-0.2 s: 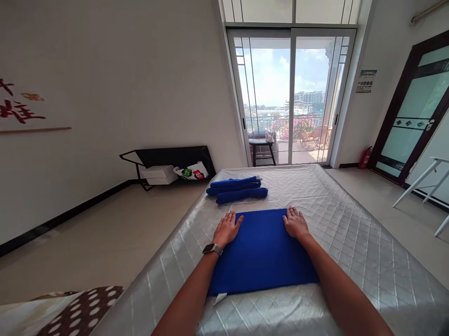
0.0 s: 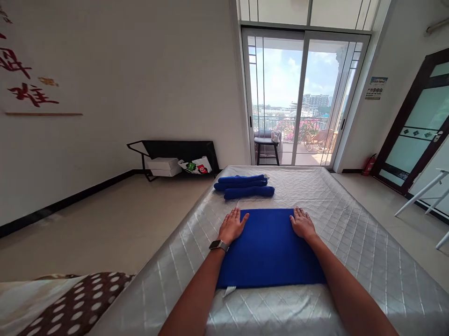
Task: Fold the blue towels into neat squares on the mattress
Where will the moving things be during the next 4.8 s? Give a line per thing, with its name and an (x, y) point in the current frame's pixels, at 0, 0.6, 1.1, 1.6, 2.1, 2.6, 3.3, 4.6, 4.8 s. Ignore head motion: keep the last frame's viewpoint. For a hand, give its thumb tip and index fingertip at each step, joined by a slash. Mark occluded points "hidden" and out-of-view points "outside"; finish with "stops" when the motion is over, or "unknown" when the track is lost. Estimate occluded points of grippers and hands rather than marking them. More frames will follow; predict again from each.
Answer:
left hand: (246, 215)/(239, 208) (248, 215)/(240, 208) (278, 227)/(274, 216) (274, 225)/(270, 215) (252, 225)/(245, 216) (253, 224)/(244, 216) (296, 243)/(296, 228) (251, 252)/(248, 235) (289, 259)/(287, 238)
right hand: (290, 215)/(294, 207) (294, 219)/(297, 210) (293, 222)/(297, 213) (292, 222)/(296, 212) (293, 221)/(297, 212) (296, 227)/(299, 216) (296, 233)/(298, 221) (297, 256)/(300, 239) (297, 256)/(300, 239)

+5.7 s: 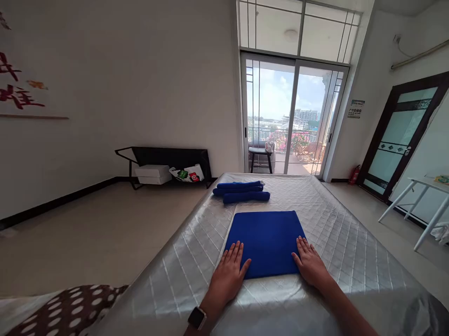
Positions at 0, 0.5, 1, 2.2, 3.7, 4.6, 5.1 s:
left hand: (249, 260)/(244, 244) (248, 263)/(242, 246) (293, 230)/(289, 222) (247, 225)/(239, 219) (245, 219)/(239, 213) (225, 277)/(230, 273) (223, 271)/(230, 269)
right hand: (293, 252)/(296, 238) (287, 227)/(291, 218) (289, 230)/(290, 220) (284, 216)/(288, 210) (287, 216)/(287, 209) (316, 266)/(310, 269) (316, 258)/(309, 259)

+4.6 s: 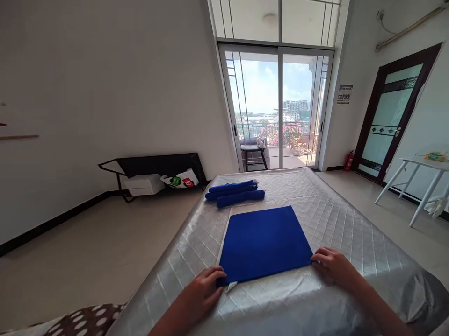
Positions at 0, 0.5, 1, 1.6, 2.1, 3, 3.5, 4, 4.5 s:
blue towel folded into a square: (264, 242) (262, 240) (263, 242) outside (314, 237) (286, 185) stops
long blue towel: (240, 198) (240, 198) (240, 198) (240, 198) (240, 198) (240, 198) (240, 198) (236, 203) (246, 225)
left hand: (221, 284)/(227, 278) (220, 278)/(227, 274) (193, 278)/(218, 259) (162, 330)/(181, 323) (258, 190)/(257, 184) (267, 201)/(270, 202) (246, 236)/(252, 237) (226, 227)/(233, 224) (271, 232)/(273, 214)
right hand: (313, 259)/(308, 263) (312, 251)/(306, 253) (319, 244)/(313, 240) (443, 272)/(413, 244) (348, 177)/(343, 180) (316, 195)/(311, 195) (276, 196)/(273, 192) (257, 206)/(251, 200) (275, 232)/(268, 216)

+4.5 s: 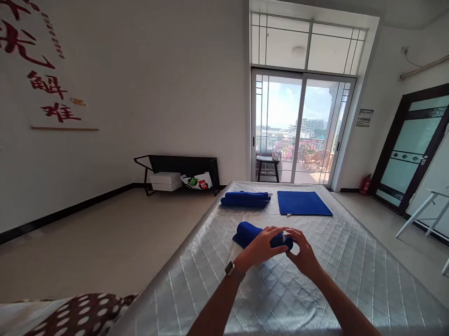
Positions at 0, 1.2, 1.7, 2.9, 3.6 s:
long blue towel: (261, 238) (262, 243) (262, 243) (272, 242) (280, 262)
left hand: (287, 250)/(289, 231) (277, 254)/(280, 252) (272, 252)/(274, 253) (178, 219)/(178, 220) (203, 204)/(205, 205)
right hand: (290, 251)/(284, 232) (286, 258)/(283, 237) (287, 259)/(281, 243) (373, 227)/(367, 225) (376, 211)/(374, 213)

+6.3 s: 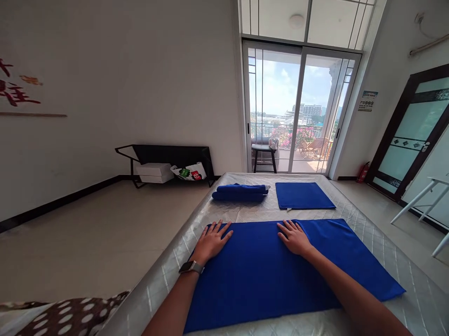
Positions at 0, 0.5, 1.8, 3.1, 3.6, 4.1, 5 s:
right hand: (278, 232)/(277, 222) (335, 224)/(334, 217) (334, 225)/(335, 218) (310, 228)/(309, 219) (343, 226)/(344, 219) (257, 234)/(259, 222) (339, 224)/(342, 217)

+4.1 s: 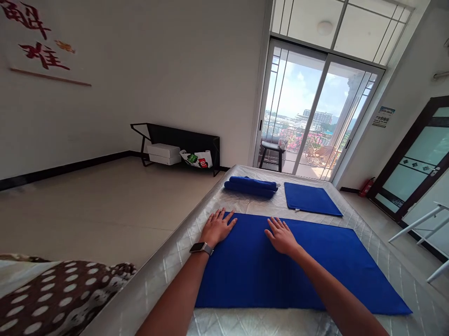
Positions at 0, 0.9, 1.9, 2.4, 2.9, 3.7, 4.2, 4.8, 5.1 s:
right hand: (266, 229)/(268, 218) (345, 233)/(348, 227) (335, 232)/(338, 225) (306, 231)/(308, 219) (287, 257)/(292, 240) unknown

